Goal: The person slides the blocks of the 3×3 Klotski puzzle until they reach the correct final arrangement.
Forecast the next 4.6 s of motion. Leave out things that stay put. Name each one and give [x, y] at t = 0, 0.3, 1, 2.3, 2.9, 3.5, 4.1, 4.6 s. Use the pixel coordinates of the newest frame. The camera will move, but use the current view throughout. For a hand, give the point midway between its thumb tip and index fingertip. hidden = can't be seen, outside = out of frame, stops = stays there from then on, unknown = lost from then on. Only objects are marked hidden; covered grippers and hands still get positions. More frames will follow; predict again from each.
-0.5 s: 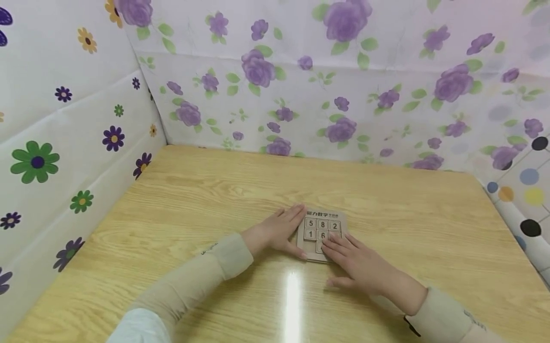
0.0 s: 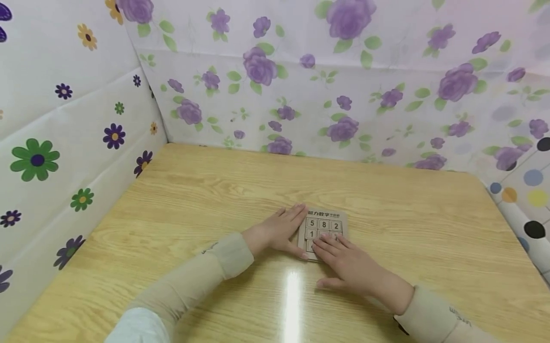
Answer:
wooden number tile 3: hidden hidden [336, 249] [324, 247] stops
wooden number tile 7: hidden hidden [336, 237] [336, 237] [337, 249] stops
right hand: [310, 261] [309, 261] [333, 262] [331, 250] [334, 257] [333, 243] [330, 249] [320, 239]

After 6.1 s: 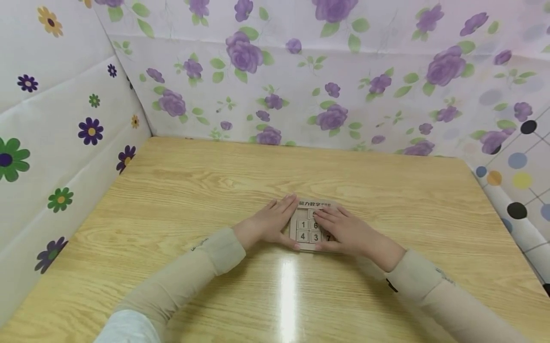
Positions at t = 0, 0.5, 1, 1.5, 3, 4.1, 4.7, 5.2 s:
wooden number tile 1: [303, 225] [303, 225] [303, 215] stops
wooden number tile 3: [315, 237] [315, 237] [315, 237] hidden hidden [303, 235] stops
wooden number tile 7: [328, 238] hidden hidden hidden hidden [328, 238] [316, 236] [316, 236]
right hand: [311, 228] [303, 242] [302, 233] [304, 242] unknown

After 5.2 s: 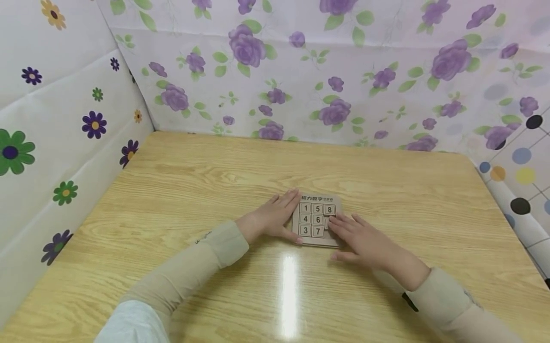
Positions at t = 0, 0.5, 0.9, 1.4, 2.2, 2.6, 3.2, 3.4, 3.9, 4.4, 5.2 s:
wooden number tile 5: [318, 209] [318, 209] [318, 209] [318, 209] [319, 210] [329, 210] stops
wooden number tile 6: [318, 219] [318, 219] [318, 219] [318, 219] [318, 219] [318, 219] [318, 219] [318, 215] [317, 208] stops
wooden number tile 7: [318, 231] [318, 231] [318, 231] [318, 231] [318, 231] [318, 231] [318, 231] [318, 231] [318, 231] [318, 229] [318, 219]
wooden number tile 8: [329, 210] [329, 210] [330, 210] [330, 221] stops
right hand: [325, 237] [326, 245] [324, 225] [325, 235] [314, 225] [324, 226] [316, 234] [315, 230] [315, 230] [316, 244] [329, 241]

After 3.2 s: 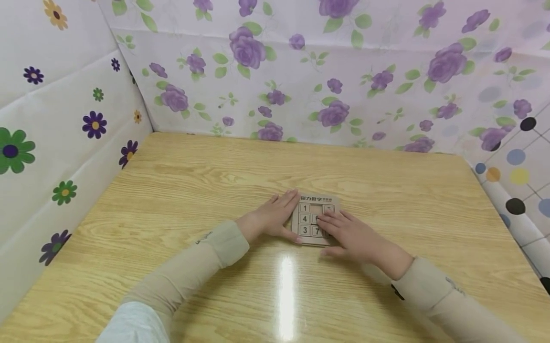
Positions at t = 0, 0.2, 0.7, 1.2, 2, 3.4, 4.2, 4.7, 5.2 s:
wooden number tile 2: [330, 232] [330, 232] [330, 232] [330, 232] [330, 232] [317, 231] stops
wooden number tile 7: [317, 232] [317, 232] [317, 232] [317, 229] [317, 219] [317, 219] [317, 219] [326, 220] [329, 220]
wooden number tile 8: [329, 220] [329, 220] [329, 220] [329, 220] [329, 220] [330, 227] [329, 232] [329, 232] hidden
right hand: [315, 233] [314, 229] [314, 229] [316, 244] [328, 241] [326, 243] [321, 236] [318, 235] [321, 241]

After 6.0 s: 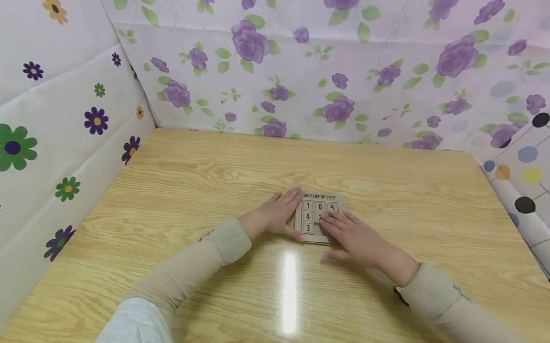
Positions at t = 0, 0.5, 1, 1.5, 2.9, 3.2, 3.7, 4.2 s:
wooden number tile 5: [333, 207] [333, 207] [333, 207] [333, 207] [332, 208] [332, 217] [333, 218] hidden
wooden number tile 7: [333, 218] [333, 218] [333, 218] [333, 219] [333, 230] stops
wooden number tile 8: hidden [333, 230] [321, 229] stops
right hand: [318, 235] [330, 245] [320, 245] [328, 232] [327, 223] [327, 231] [323, 225] [320, 222]

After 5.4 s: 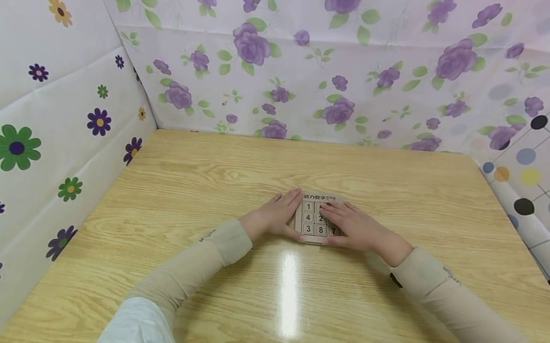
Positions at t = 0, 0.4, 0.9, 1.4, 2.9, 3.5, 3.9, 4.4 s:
wooden number tile 2: [321, 218] [321, 218] [321, 218] [321, 218] [321, 218] [321, 218] [322, 218] [334, 219]
wooden number tile 5: hidden hidden [333, 219] [332, 216] [333, 207] stops
right hand: [317, 223] [324, 225] [330, 231] [327, 229] [328, 228] [323, 235] [318, 235] [325, 229]

